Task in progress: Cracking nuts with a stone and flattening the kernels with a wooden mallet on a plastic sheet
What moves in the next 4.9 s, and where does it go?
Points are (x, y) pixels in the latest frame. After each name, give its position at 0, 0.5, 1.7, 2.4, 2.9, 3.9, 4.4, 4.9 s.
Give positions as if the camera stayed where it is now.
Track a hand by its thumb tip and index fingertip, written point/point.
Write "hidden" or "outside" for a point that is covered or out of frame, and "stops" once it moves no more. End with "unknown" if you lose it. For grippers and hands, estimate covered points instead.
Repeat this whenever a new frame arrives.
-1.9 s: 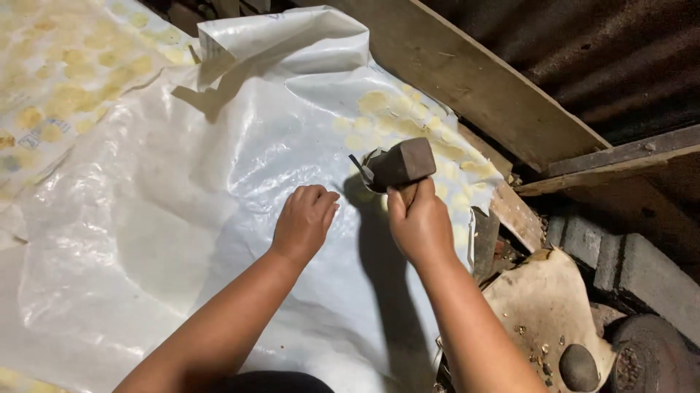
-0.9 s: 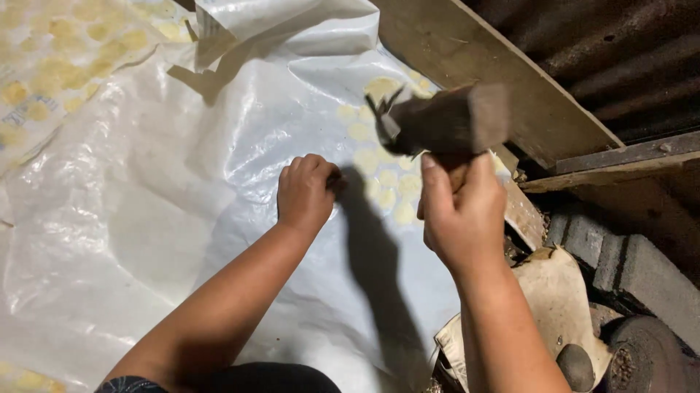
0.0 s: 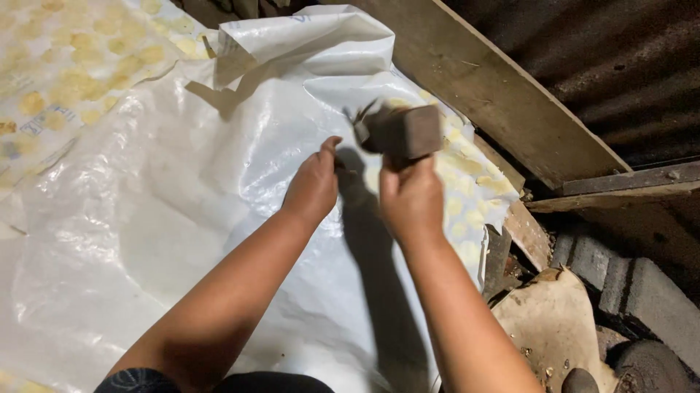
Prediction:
square-headed mallet with wooden handle: (402, 131) (382, 145) (344, 201) (352, 172) (397, 287) (437, 258) stops
handful of roasted brown nuts: hidden hidden hidden hidden hidden hidden (641, 384) (615, 377)
left hand: (324, 175)/(331, 137) (319, 189)/(324, 183) (278, 198)/(284, 171) (281, 200)/(291, 174) (313, 206)/(296, 169) unknown
right hand: (383, 165)/(404, 166) (373, 174)/(393, 183) (338, 229)/(363, 225) (351, 209)/(372, 207) (391, 311)/(411, 292) outside (633, 384)/outside (618, 376)/(617, 379)

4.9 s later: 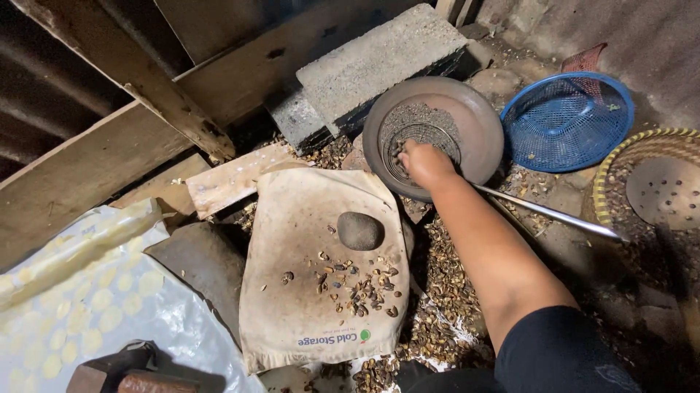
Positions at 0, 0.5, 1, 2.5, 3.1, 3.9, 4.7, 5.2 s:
rounded grey stone: (360, 230) (357, 230) (355, 230) (320, 270) (329, 259) (322, 263) (316, 265) (325, 264)
handful of roasted brown nuts: (406, 159) (334, 265) (313, 270) (293, 280) (308, 268) (297, 271) (291, 277) (301, 273)
left hand: outside/(206, 376) (307, 252)/(338, 243) (327, 275)/(325, 260) (303, 278)/(298, 265) (319, 268)/(310, 263) (306, 272)/(297, 266) (299, 276)/(294, 273) (313, 273)/(304, 270)
right hand: (403, 159)/(412, 156) (335, 236)/(334, 238) (360, 251)/(342, 223) (318, 285)/(308, 263) (326, 270)/(320, 242) (320, 277)/(311, 252) (315, 281)/(309, 257) (324, 277)/(322, 252)

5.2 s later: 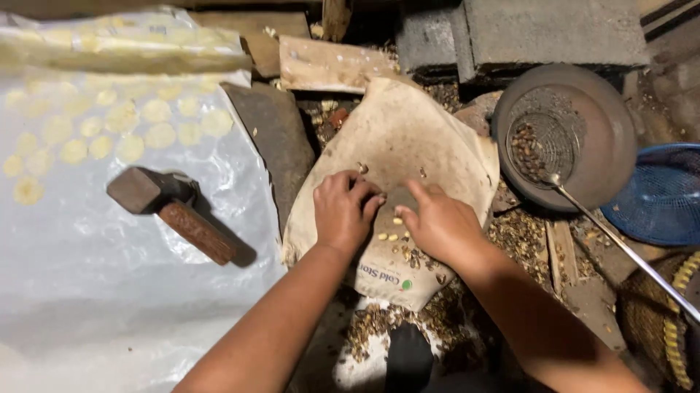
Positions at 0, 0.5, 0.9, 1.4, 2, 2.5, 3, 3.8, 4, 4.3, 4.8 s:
rounded grey stone: (404, 200) (403, 188) (399, 202) (395, 185) (384, 182) (382, 201) (398, 195) (384, 184) (386, 196) (389, 190) (388, 201)
handful of roasted brown nuts: (370, 195) (356, 195) (370, 200) (357, 198) (353, 193) (356, 196) (364, 199) (353, 194) (351, 193) (361, 201) (361, 200)
left hand: (382, 202)/(375, 194) (363, 202)/(366, 186) (376, 201)/(371, 196) (362, 205)/(364, 189) (361, 195)/(358, 189) (361, 213)/(359, 187) (370, 200)/(365, 197) (357, 204)/(359, 188) (358, 197)/(353, 188) (371, 206)/(362, 186) (371, 207)/(361, 199)
right hand: (400, 212)/(404, 186) (398, 198)/(408, 172) (400, 215)/(393, 188) (391, 197)/(397, 168) (386, 199)/(382, 169) (384, 215)/(381, 181) (394, 208)/(394, 181) (385, 196)/(387, 170) (384, 212)/(383, 184) (386, 206)/(390, 172) (388, 217)/(387, 188)

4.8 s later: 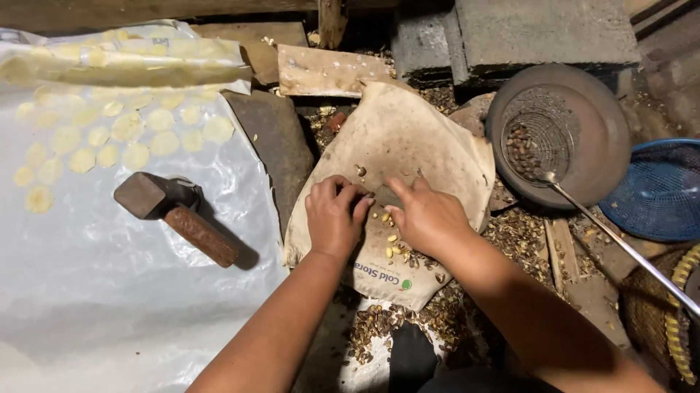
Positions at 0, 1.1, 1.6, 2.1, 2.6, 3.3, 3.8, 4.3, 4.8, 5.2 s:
rounded grey stone: (389, 196) (369, 218) (401, 188) (381, 185) (351, 188) (378, 193) (373, 177) (407, 157) (427, 166) (427, 166)
handful of roasted brown nuts: (363, 196) (352, 192) (367, 196) (355, 181) (343, 222) (357, 191) (380, 213) stops
left hand: (373, 203)/(363, 195) (353, 194)/(357, 186) (372, 201)/(362, 193) (350, 194)/(356, 169) (332, 220)/(335, 202) (357, 191)/(348, 161) (346, 207)/(342, 177) (339, 215)/(339, 181) (355, 265)/(367, 235) (399, 266)/(388, 254)
right hand: (390, 212)/(388, 184) (372, 234)/(372, 209) (399, 203)/(400, 173) (380, 199)/(382, 170) (357, 207)/(350, 175) (384, 207)/(380, 177) (374, 191)/(375, 161) (408, 175)/(411, 145) (384, 199)/(381, 192) (401, 250)/(402, 266)

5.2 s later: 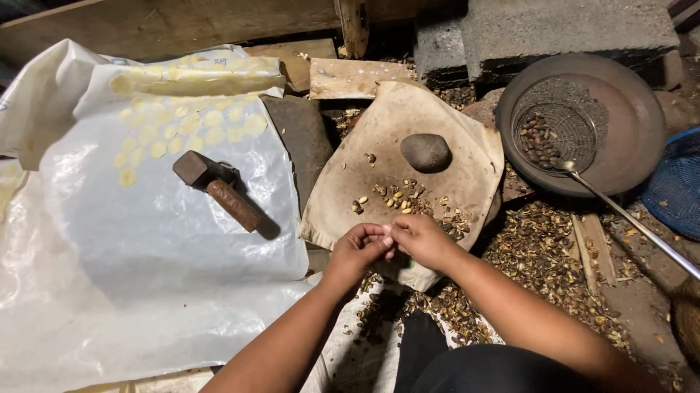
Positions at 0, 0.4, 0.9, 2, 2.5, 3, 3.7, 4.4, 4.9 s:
handful of pale yellow kernels: hidden hidden hidden hidden hidden (392, 234) (366, 242) (342, 242) (332, 235)
left hand: (391, 241)/(384, 232) (398, 251)/(395, 247) (406, 242)/(400, 238) (374, 223)/(376, 212) (362, 239)/(369, 228) (395, 243)/(390, 233) (366, 222)/(373, 230) (333, 219)/(351, 223) (327, 216)/(337, 217)
right hand: (392, 224)/(391, 238) (399, 233)/(406, 258) (402, 228)/(405, 240) (434, 219)/(428, 203) (411, 209)/(406, 202) (403, 233)/(400, 233) (400, 224)/(400, 219) (361, 218)/(357, 214) (370, 207)/(366, 204)

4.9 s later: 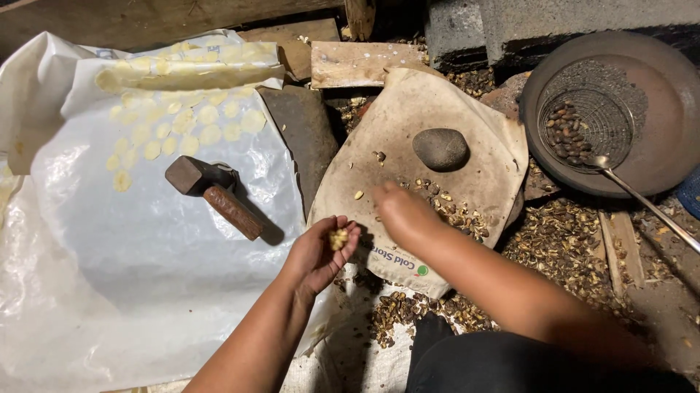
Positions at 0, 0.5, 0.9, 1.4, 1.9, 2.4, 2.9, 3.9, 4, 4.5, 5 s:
square-headed mallet with wooden handle: (197, 177) (197, 177) (197, 177) (197, 177) (261, 153) (245, 121) (193, 69) (161, 92) (139, 73) (209, 130) (168, 111)
handful of pale yellow kernels: (338, 238) (367, 240) (358, 226) (45, 198) (232, 155) (199, 159) (220, 150) (204, 156) (210, 154) (166, 184) (190, 164)
left hand: (332, 218)/(343, 218) (361, 221)/(377, 217) (355, 207)/(371, 198) outside/(55, 163) (247, 156)/(243, 156) (203, 162)/(211, 154) (228, 151)/(222, 146) (212, 153)/(206, 149) (218, 151)/(212, 149) (172, 183)/(173, 178) (196, 163)/(190, 164)
right hand: (379, 207)/(374, 203) (411, 201)/(417, 194) (409, 206)/(403, 192) (216, 223)/(246, 183) (265, 176)/(292, 179) (249, 148)/(274, 144) (204, 108)/(222, 106) (164, 131)/(199, 133) (145, 121)/(165, 113) (210, 158)/(239, 148) (176, 141)/(202, 137)

